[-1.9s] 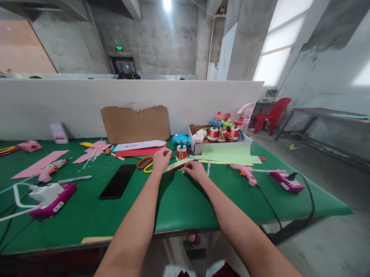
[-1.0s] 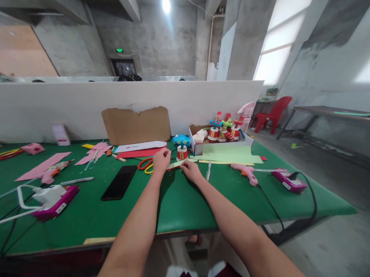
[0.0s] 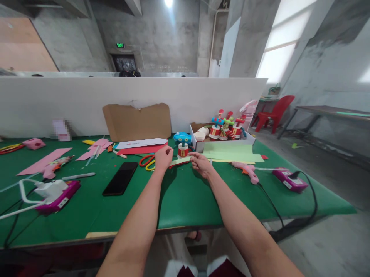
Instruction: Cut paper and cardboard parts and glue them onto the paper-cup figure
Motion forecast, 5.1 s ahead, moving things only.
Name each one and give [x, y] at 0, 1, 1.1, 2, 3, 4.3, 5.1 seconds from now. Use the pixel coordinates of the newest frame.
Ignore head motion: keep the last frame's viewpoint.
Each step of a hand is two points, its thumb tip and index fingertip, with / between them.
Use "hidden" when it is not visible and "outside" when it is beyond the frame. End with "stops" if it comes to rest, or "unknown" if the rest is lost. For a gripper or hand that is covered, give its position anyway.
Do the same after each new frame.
left hand: [172, 149]/[173, 152] [172, 149]/[172, 152] [172, 149]/[172, 152] [173, 150]/[174, 153] [176, 152]/[177, 155] [186, 162]/[189, 162] [172, 147]/[176, 147]
right hand: [189, 157]/[187, 157] [187, 156]/[185, 153] [188, 156]/[184, 155] [184, 165]/[184, 167] unknown

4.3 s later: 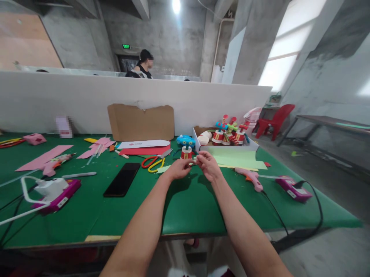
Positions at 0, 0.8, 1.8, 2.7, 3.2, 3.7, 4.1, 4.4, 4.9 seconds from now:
left hand: [190, 166]/[193, 166] [177, 150]/[180, 150] [169, 146]/[172, 151] [196, 161]/[196, 165] [194, 157]/[186, 167] [176, 146]/[174, 153] [203, 179]/[199, 178] [187, 149]/[183, 160] [236, 191]/[229, 192]
right hand: [199, 154]/[201, 152] [225, 150]/[227, 151] [188, 178]/[190, 178] [193, 159]/[195, 159] [200, 157]/[202, 156] [219, 149]/[220, 152] [189, 166]/[190, 165] [219, 150]/[218, 151] [232, 144]/[230, 146]

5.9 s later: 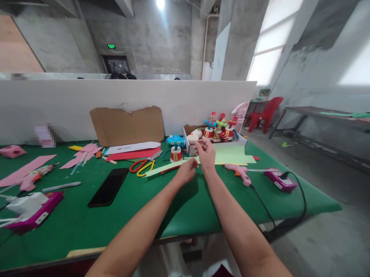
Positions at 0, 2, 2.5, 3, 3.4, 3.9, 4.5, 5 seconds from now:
left hand: [191, 170]/[197, 167] [150, 220]/[140, 227] [148, 173]/[151, 177] [154, 164]/[153, 165] [156, 160]/[156, 162] [155, 163]/[156, 167] [153, 169]/[156, 169] [160, 169]/[158, 171]
right hand: [197, 142]/[198, 143] [192, 154]/[188, 156] [176, 165]/[173, 164] [165, 175]/[162, 167] [165, 176]/[163, 167] [165, 178]/[163, 168] [165, 178]/[163, 168] [167, 171]/[165, 160]

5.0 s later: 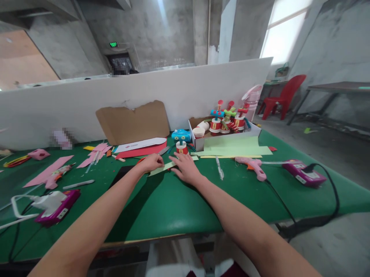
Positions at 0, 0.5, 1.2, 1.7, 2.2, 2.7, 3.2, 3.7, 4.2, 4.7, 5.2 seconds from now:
light green paper strip: [168, 165] [159, 158] [146, 148] stops
red utility knife: [178, 164] [178, 164] [178, 164] [178, 164] [180, 162] [193, 150] [186, 156] [188, 156] [187, 157] [188, 155] [183, 156]
right hand: [173, 168]/[171, 157] [188, 153]/[185, 151] [187, 154]/[184, 156] [193, 153]/[189, 152] [186, 167]/[178, 157] [197, 153]/[191, 148] [189, 158]/[183, 156] [190, 159]/[183, 155] [188, 158]/[183, 156] [189, 159]/[184, 155] [185, 159]/[180, 156]

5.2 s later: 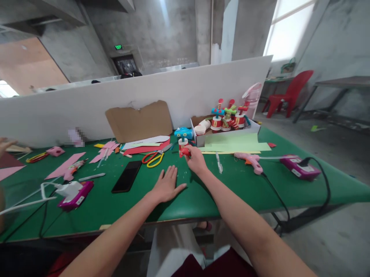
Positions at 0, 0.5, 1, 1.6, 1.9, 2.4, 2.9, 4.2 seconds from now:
red utility knife: [185, 152] [190, 147] [192, 148] [191, 150] [191, 150] [191, 149] [192, 148] [185, 161]
left hand: [186, 185]/[178, 169] [148, 222]/[140, 196] [192, 166]/[186, 154] [187, 185]/[193, 169] [189, 190]/[195, 172] [198, 239]/[212, 208] [189, 183]/[196, 175] [184, 147]/[181, 138]
right hand: [187, 154]/[182, 151] [191, 151]/[187, 148] [193, 151]/[189, 148] [192, 152]/[188, 149] [192, 152]/[188, 149] [191, 152]/[187, 149] [193, 151]/[189, 149] [200, 143]/[197, 143]

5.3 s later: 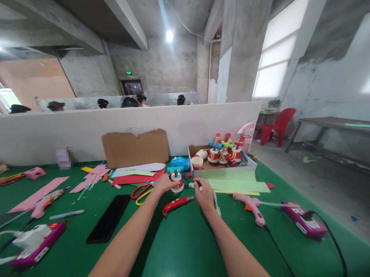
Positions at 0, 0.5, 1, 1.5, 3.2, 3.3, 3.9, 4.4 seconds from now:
red paper-cup figure with blue crossbar: [176, 181] [176, 179] [176, 179] [176, 179] [176, 179] [176, 180] [158, 160] [177, 181]
left hand: [179, 183]/[175, 176] [141, 174]/[143, 178] [150, 190]/[148, 186] [145, 192]/[148, 183] [178, 185]/[176, 176] [178, 184]/[175, 176] [162, 164]/[158, 158] [178, 183]/[178, 176]
right hand: [196, 182]/[192, 181] [178, 191]/[182, 201] [173, 197]/[176, 206] [170, 202]/[172, 210] stops

